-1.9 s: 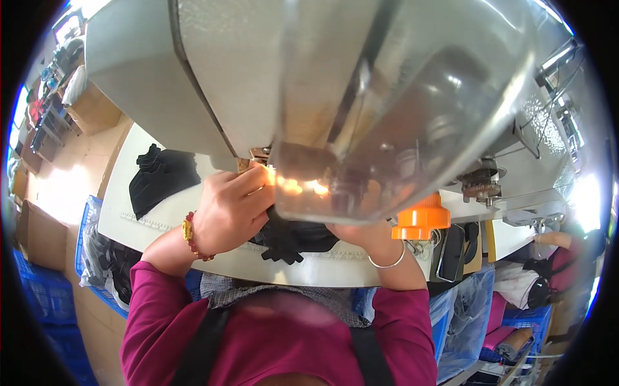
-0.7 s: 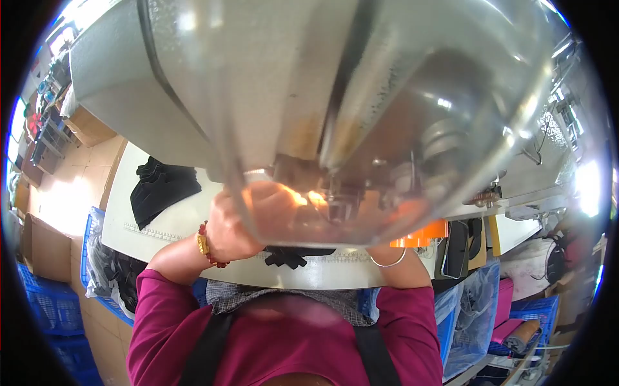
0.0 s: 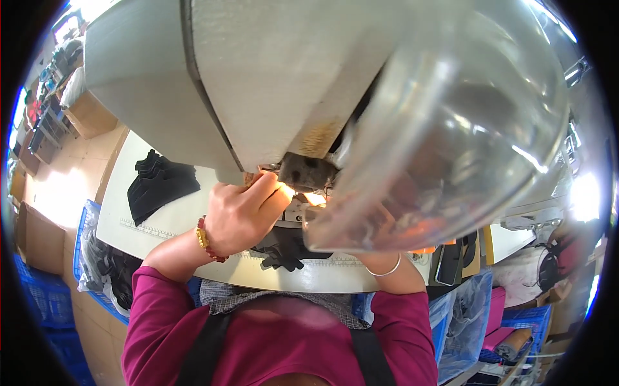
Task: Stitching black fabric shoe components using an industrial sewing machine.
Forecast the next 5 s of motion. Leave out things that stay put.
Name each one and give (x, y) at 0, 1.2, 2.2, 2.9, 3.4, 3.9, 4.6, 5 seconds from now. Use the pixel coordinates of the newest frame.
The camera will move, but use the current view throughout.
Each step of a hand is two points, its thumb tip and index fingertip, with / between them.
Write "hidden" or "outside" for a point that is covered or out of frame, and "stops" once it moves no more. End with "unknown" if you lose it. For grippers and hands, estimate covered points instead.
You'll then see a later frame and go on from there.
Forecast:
stitched black fabric shoe component: hidden hidden (159, 165) (156, 189) stops
rounded black fabric piece: hidden hidden (360, 227) (353, 227) (340, 215) (323, 230) (323, 244) (322, 243)
left hand: (272, 200)/(281, 192) (273, 204)/(272, 193) (136, 173)/(137, 177) (221, 222)/(223, 210) (250, 225)/(251, 222) (265, 207)/(276, 195) (266, 206)/(276, 193) (270, 203)/(280, 190)
right hand: (301, 216)/(301, 199) (322, 209)/(311, 187) (361, 244)/(370, 231) (370, 216)/(365, 209) (339, 197)/(325, 188) (329, 218)/(321, 202) (326, 221)/(319, 203) (338, 202)/(352, 208)

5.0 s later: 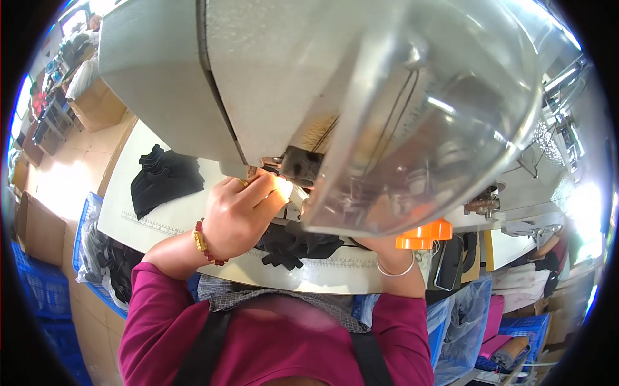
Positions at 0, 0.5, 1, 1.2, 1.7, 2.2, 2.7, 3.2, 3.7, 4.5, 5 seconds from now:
rounded black fabric piece: (323, 243) (323, 241) (322, 255) (335, 253) (321, 257) (307, 261) (292, 264) hidden hidden hidden hidden
left hand: (273, 201)/(284, 189) (271, 198)/(283, 187) (271, 211)/(284, 201) (276, 215)/(288, 205) (275, 215)/(284, 208) (293, 224)/(286, 174) (270, 212)/(274, 203) (264, 219)/(272, 211) (279, 206)/(290, 196) (270, 216)/(273, 216) (268, 210)/(268, 200)
right hand: (340, 203)/(354, 210) (333, 207)/(348, 209) (334, 213)/(329, 196) (335, 216)/(325, 198) (330, 212)/(340, 214) (326, 222)/(328, 216) (319, 234)/(317, 219) (317, 239)/(316, 224) (321, 235)/(319, 218) (315, 234)/(305, 217) (317, 214)/(309, 201)

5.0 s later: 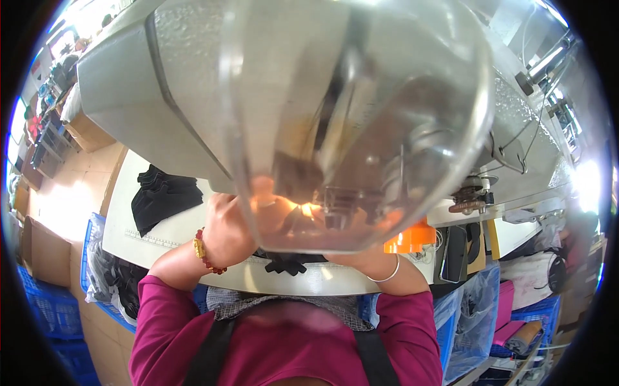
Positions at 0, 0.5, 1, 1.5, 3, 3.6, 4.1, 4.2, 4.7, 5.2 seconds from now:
tabbed black fabric piece: hidden hidden hidden hidden hidden hidden hidden (217, 145) (169, 187) (165, 193)
left hand: (266, 218)/(266, 208) (271, 218)/(276, 204) (278, 224)/(295, 215) (277, 232)/(296, 217) (269, 200)/(270, 194) (255, 180)/(255, 169) (227, 130)/(225, 119) (205, 138)/(206, 138) (147, 212)/(145, 209) (238, 237)/(241, 225)
right hand: (316, 218)/(306, 206) (306, 228)/(299, 204) (317, 216)/(320, 199) (323, 217)/(323, 202) (323, 213)/(310, 196) (343, 213)/(348, 213) (359, 246)/(364, 230) (365, 246)/(371, 231) (365, 242)/(371, 228) (371, 224)/(372, 220)

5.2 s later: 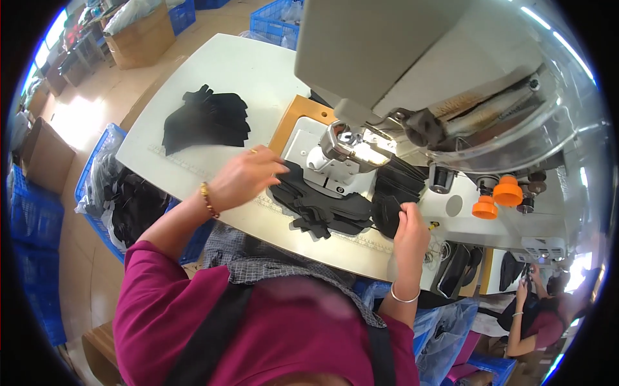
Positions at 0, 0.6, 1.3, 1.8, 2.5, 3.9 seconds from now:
rounded black fabric piece: (387, 214) (384, 179) (384, 206) (380, 206) (381, 204) (387, 210)
tabbed black fabric piece: (317, 205) (333, 206) (333, 200) (327, 201) (325, 203) (333, 203)
left hand: (276, 184)/(284, 172) (303, 183)/(317, 174) (324, 166)/(343, 157) (329, 170)/(343, 164) (328, 168)/(333, 165) (335, 173)/(354, 166)
right hand: (401, 213)/(404, 210) (377, 175)/(374, 165) (370, 191)/(378, 178) (370, 189)/(377, 171) (370, 187)/(379, 173) (374, 192)/(380, 173)

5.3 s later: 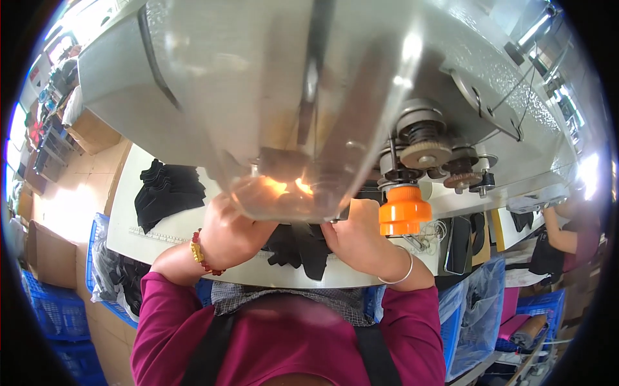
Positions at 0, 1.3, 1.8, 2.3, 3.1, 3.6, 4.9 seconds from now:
rounded black fabric piece: (312, 253) (306, 241) hidden hidden hidden hidden hidden
left hand: (272, 213)/(281, 204) (271, 204)/(279, 197) (265, 210)/(272, 196) (268, 209)/(267, 197) (278, 223)/(288, 209) (266, 203)/(268, 199) (268, 195)/(268, 187)
right hand: (322, 221)/(314, 210) (314, 219)/(299, 206) (317, 207)/(305, 199) (318, 205)/(317, 192) (318, 212)/(316, 197) (321, 216)/(319, 204) (325, 206)/(313, 189)

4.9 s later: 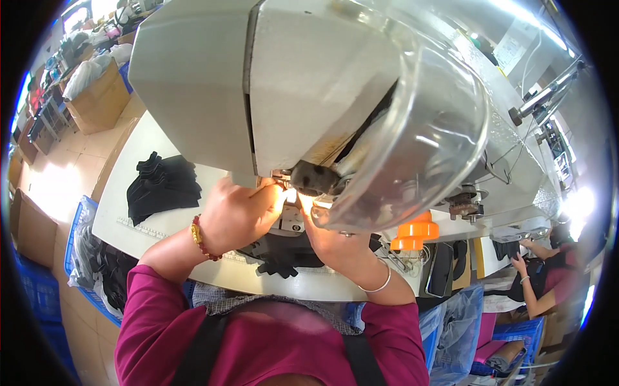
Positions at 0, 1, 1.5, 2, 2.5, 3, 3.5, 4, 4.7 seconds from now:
stack of stitched black fabric pieces: (162, 187) (162, 187) (164, 185) (162, 183) (166, 162) (164, 168) stops
tabbed black fabric piece: hidden (162, 183) (162, 183) (161, 182) (166, 160) (164, 166) stops
rounded black fabric piece: hidden (353, 238) (353, 234) (353, 235) (351, 235) (346, 240) (335, 224) (319, 238) (316, 243)
left hand: (270, 201)/(272, 194) (135, 186)/(136, 183) (153, 203)/(142, 192) (165, 209)/(145, 191) (160, 185)/(145, 165) (250, 233)/(252, 224) (238, 228)/(247, 220) (268, 214)/(276, 204) (271, 210)/(281, 200)
right hand: (319, 218)/(310, 201) (354, 257)/(364, 240) (353, 255)/(365, 239) (354, 254)/(365, 238) (351, 252)/(362, 237) (355, 236)/(353, 229) (328, 205)/(320, 192) (331, 224)/(325, 200) (329, 228)/(325, 215)

